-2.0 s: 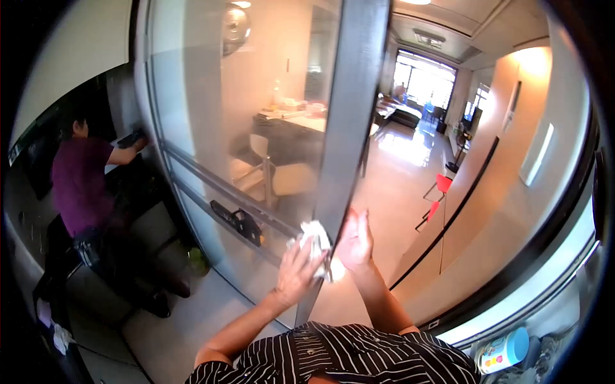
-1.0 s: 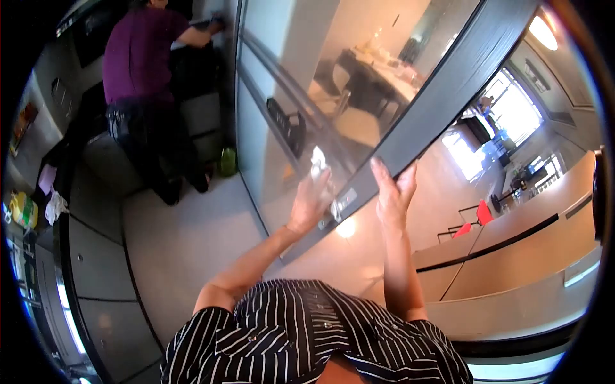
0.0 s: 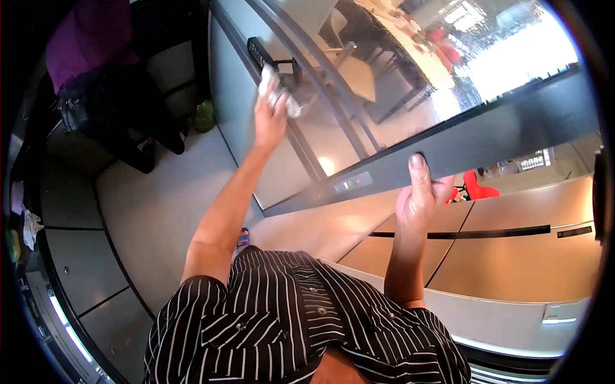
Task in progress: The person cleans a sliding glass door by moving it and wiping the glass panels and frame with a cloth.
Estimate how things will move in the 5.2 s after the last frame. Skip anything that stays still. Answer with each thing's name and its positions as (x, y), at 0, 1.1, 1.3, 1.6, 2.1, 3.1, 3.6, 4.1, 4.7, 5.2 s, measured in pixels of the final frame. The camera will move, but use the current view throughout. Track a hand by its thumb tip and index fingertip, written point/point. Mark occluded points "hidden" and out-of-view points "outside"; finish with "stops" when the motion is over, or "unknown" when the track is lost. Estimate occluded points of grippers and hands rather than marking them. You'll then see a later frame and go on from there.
white cleaning cloth: (276, 90) (295, 119) (299, 126) (298, 121) (302, 122) (301, 132) (327, 175) (307, 158) (250, 161) (295, 79)
left hand: (288, 103)/(280, 89) (302, 125)/(290, 95) (305, 134)/(296, 103) (304, 134)/(296, 103) (305, 133)/(298, 102) (311, 149)/(309, 114) (321, 187)/(330, 166) (310, 164)/(299, 135) (252, 166)/(249, 154) (300, 97)/(296, 76)
right hand: (417, 158)/(436, 135) (426, 168)/(440, 140) (427, 169)/(440, 142) (426, 171)/(442, 143) (426, 168)/(442, 142) (429, 168)/(443, 142) (425, 168)/(439, 141) (425, 169)/(439, 141) (424, 168)/(438, 140) (416, 161)/(440, 136)

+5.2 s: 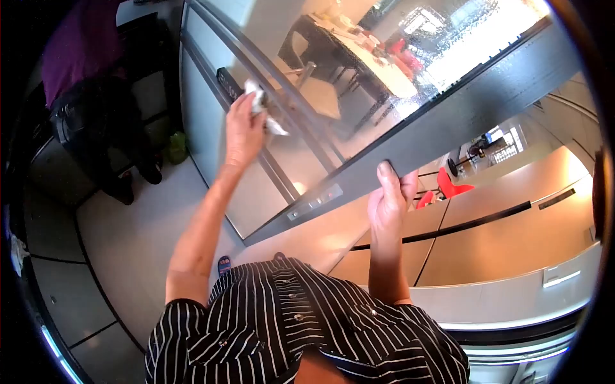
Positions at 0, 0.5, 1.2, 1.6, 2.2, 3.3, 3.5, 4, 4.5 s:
white cleaning cloth: (260, 106) (360, 87) (240, 218) (298, 252) (415, 190) (419, 166) (420, 159) hidden hidden
gray-framed sliding glass door: (286, 98) (290, 83) (296, 114) outside stops
left hand: (266, 123)/(262, 103) (350, 120)/(365, 79) (240, 218)/(240, 206) (284, 235)/(298, 221) (314, 189)/(310, 162) unknown
right hand: (380, 167)/(400, 141) (430, 174)/(414, 139) (404, 187)/(395, 167) (321, 248)/(320, 231) (403, 200)/(424, 183) unknown

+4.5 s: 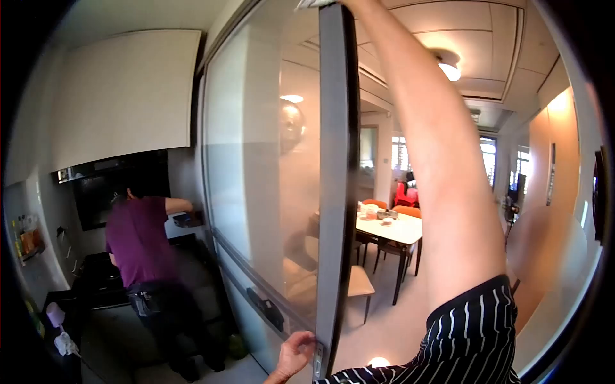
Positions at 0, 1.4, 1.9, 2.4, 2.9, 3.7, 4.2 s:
white cleaning cloth: (315, 3) (325, 361) outside outside outside (428, 382) (427, 362)
gray-framed sliding glass door: (264, 230) (264, 230) (310, 360) (286, 382) (263, 376) (291, 346) (296, 295)
left hand: (312, 344)/(313, 337) (300, 347)/(302, 335) outside outside outside outside (411, 366)/(413, 361)
right hand: outside (319, 369)/(332, 359) outside outside outside (429, 379)/(421, 374) (423, 364)/(421, 352)

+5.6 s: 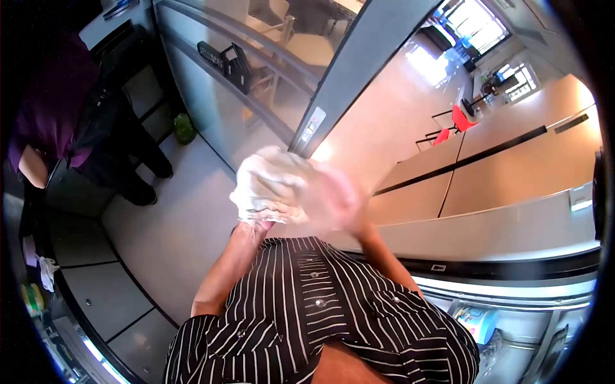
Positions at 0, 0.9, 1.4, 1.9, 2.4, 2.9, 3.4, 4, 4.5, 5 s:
white cleaning cloth: (271, 187) (268, 121) (296, 64) (301, 100) (452, 17) hidden (479, 84) (493, 69) hidden (504, 107)
gray-framed sliding glass door: (264, 48) (263, 20) (246, 11) outside stops
left hand: (270, 163)/(280, 158) (289, 129)/(283, 117) (349, 77)/(324, 44) (316, 99)/(306, 81) (497, 96)/(487, 40) (577, 106)/(552, 59) (497, 144)/(496, 110) (507, 126)/(487, 91) unknown
right hand: (318, 191)/(320, 173) (352, 92)/(362, 80) (360, 96)/(369, 81) (397, 112)/(402, 96) (436, 127)/(413, 106) (446, 132)/(424, 112) (433, 149)/(435, 132) (435, 156)/(426, 140) (433, 167)/(439, 138) (425, 175)/(432, 161)

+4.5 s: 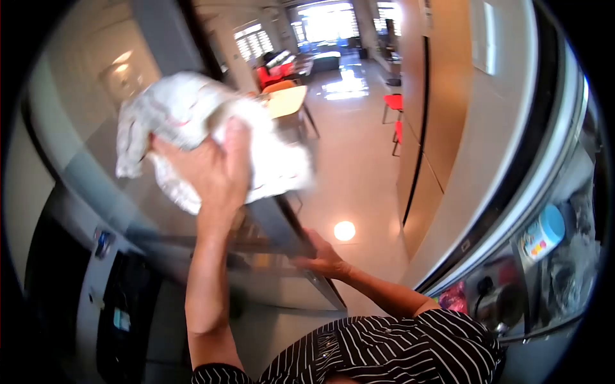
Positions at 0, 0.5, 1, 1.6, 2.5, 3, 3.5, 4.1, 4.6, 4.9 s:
white cleaning cloth: (207, 139) (256, 205) (251, 253) (228, 302) (222, 278) (205, 270) (246, 288) (369, 298) (298, 239) (288, 239)
gray-framed sliding glass door: (159, 197) (159, 197) (159, 197) (193, 250) (189, 247) (186, 249) (192, 245) (218, 236) (218, 236) (195, 214)
left hand: (238, 123)/(198, 92) (302, 212)/(269, 196) (277, 249)/(253, 238) (235, 284)/(231, 289) (218, 265)/(216, 265) (200, 259)/(204, 256) (242, 287)/(234, 279) (368, 294)/(360, 274) (284, 251)/(254, 250) (284, 256)/(246, 254)
right hand: (295, 259)/(296, 229) (300, 263)/(299, 251) (305, 265)/(301, 251) (303, 265)/(299, 252) (313, 265)/(307, 244) (313, 264)/(307, 245) (309, 268)/(301, 245) (355, 296)/(344, 283) (269, 243)/(263, 243) (265, 245)/(259, 242)

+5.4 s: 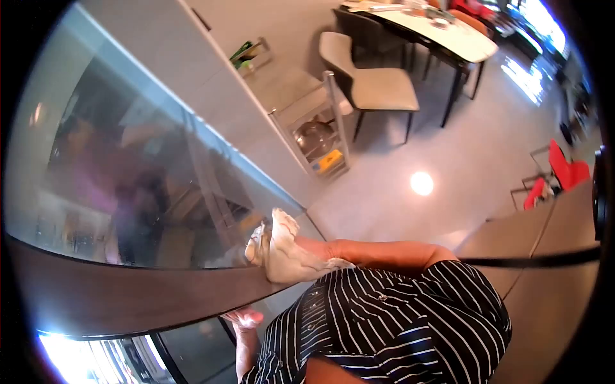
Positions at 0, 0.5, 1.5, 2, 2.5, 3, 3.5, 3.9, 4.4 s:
white cleaning cloth: (283, 252) (286, 269) (221, 232) (209, 192) (184, 135) (161, 107) (176, 189) (102, 85) (139, 119)
gray-framed sliding glass door: (168, 192) (175, 199) (191, 194) (208, 210) (201, 248) (181, 235) (183, 237) (178, 239) (178, 239)
left hand: (262, 315)/(217, 287) (249, 324)/(189, 357) (241, 356)/(235, 357) outside outside outside outside outside outside
right hand: (276, 266)/(263, 257) (296, 290)/(276, 287) (203, 188)/(184, 199) (205, 157)/(194, 166) (184, 120)/(175, 128) (128, 107)/(132, 99) (173, 194)/(158, 151) (82, 93)/(91, 61) (124, 115)/(126, 90)

